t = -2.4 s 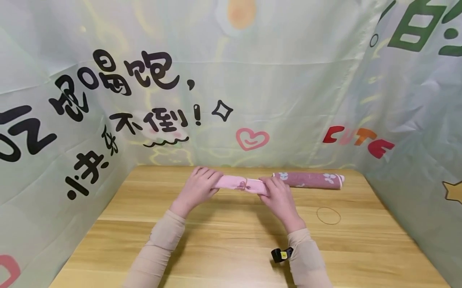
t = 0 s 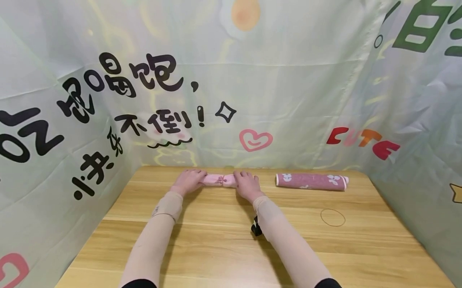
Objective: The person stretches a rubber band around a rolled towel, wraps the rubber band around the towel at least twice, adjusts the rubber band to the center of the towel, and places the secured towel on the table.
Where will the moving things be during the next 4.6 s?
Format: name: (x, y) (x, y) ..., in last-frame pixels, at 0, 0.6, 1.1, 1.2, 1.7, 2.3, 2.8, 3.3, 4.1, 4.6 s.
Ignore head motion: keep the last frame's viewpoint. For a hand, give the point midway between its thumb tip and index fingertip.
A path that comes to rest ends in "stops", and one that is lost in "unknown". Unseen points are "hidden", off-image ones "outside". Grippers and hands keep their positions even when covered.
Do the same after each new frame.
left hand: (209, 180) (206, 174) (202, 173) (203, 173) (208, 171) (224, 174) (241, 179) (257, 187) (275, 192) (297, 183)
right hand: (238, 180) (238, 179) (247, 179) (250, 179) (264, 187) (285, 193) (307, 195) (329, 197) (342, 206) (343, 211)

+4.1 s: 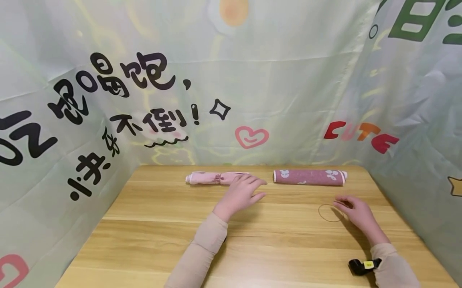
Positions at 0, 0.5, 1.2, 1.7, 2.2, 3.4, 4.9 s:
dark pink rolled towel with flowers: (310, 177) (310, 177) (310, 177) (309, 177) (310, 178) (306, 182) (303, 186)
left hand: (271, 189) (293, 180) (311, 178) (312, 177) (312, 179) (307, 185) (323, 182)
right hand: (340, 202) (340, 207) (343, 213) (343, 214) (342, 213) (343, 211) (356, 199)

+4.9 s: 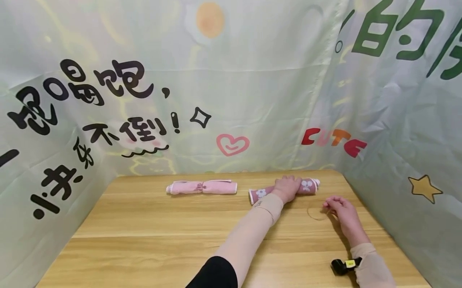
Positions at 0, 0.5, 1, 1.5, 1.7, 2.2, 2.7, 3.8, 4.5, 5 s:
dark pink rolled towel with flowers: (284, 190) (278, 189) (270, 191) (258, 194) (253, 193) (244, 194) (241, 192) (249, 199) stops
thin brown rubber band: (318, 213) (330, 207) (332, 201) (317, 195) (312, 195) (297, 195) (284, 190) (280, 189) (274, 191) hidden
left hand: (302, 186) (297, 183) (288, 185) (275, 187) (269, 186) (258, 187) (255, 185) (271, 192) stops
right hand: (332, 200) (340, 194) (339, 190) (328, 189) (321, 188) (302, 186) (288, 186) (280, 184) (275, 187) (274, 190)

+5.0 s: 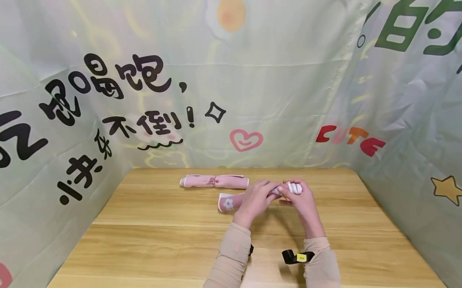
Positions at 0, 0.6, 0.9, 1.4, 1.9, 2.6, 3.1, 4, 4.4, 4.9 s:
dark pink rolled towel with flowers: (260, 197) (261, 198) (259, 198) (258, 196) (248, 193) (245, 193) (242, 192) (246, 192) (244, 193) (247, 196)
thin brown rubber band: hidden hidden hidden hidden (266, 188) (264, 189) (262, 191) (271, 182) (268, 183) (276, 188)
left hand: (285, 190) (288, 192) (287, 191) (282, 184) (268, 176) (262, 172) (259, 171) (265, 172) (264, 173) (273, 186)
right hand: (287, 187) (289, 190) (287, 190) (280, 192) (272, 205) (283, 197) (270, 209) (295, 184) (284, 180) (281, 181)

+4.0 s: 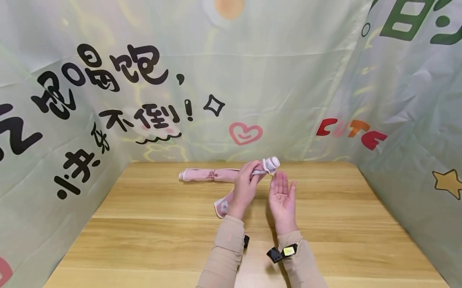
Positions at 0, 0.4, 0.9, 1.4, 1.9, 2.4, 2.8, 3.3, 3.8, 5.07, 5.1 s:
dark pink rolled towel with flowers: (245, 186) (243, 188) (246, 191) (248, 192) (247, 192) (249, 191) (249, 192) (250, 186) (259, 183) (277, 183) (276, 183)
thin brown rubber band: (271, 177) (268, 178) (275, 183) (274, 185) (272, 185) (272, 185) (272, 183) (271, 176) (267, 169) (259, 169) (259, 169)
left hand: (264, 167) (264, 168) (273, 180) (273, 186) (273, 186) (273, 183) (272, 182) (270, 176) (267, 166) (256, 167) (256, 167)
right hand: (295, 179) (284, 175) (281, 176) (275, 183) (274, 188) (276, 185) (278, 182) (287, 177) (278, 183) (285, 189) (285, 189)

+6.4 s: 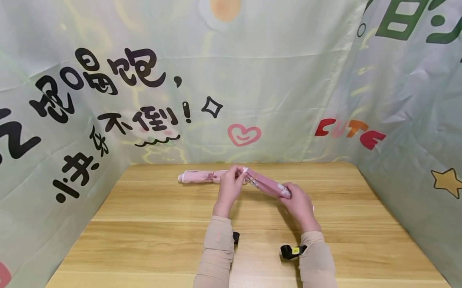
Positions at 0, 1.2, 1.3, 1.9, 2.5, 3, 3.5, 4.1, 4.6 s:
dark pink rolled towel with flowers: (277, 189) (286, 199) (286, 199) (288, 201) (287, 202) (279, 200) (279, 197) (277, 194) (279, 193)
thin brown rubber band: (247, 174) (259, 181) (260, 182) (262, 185) stops
left hand: (249, 174) (263, 178) (263, 179) (265, 183) (263, 183) (256, 180) stops
right hand: (285, 193) (269, 184) (268, 185) (267, 190) (270, 198) (275, 197) (273, 190) (273, 191) (277, 191)

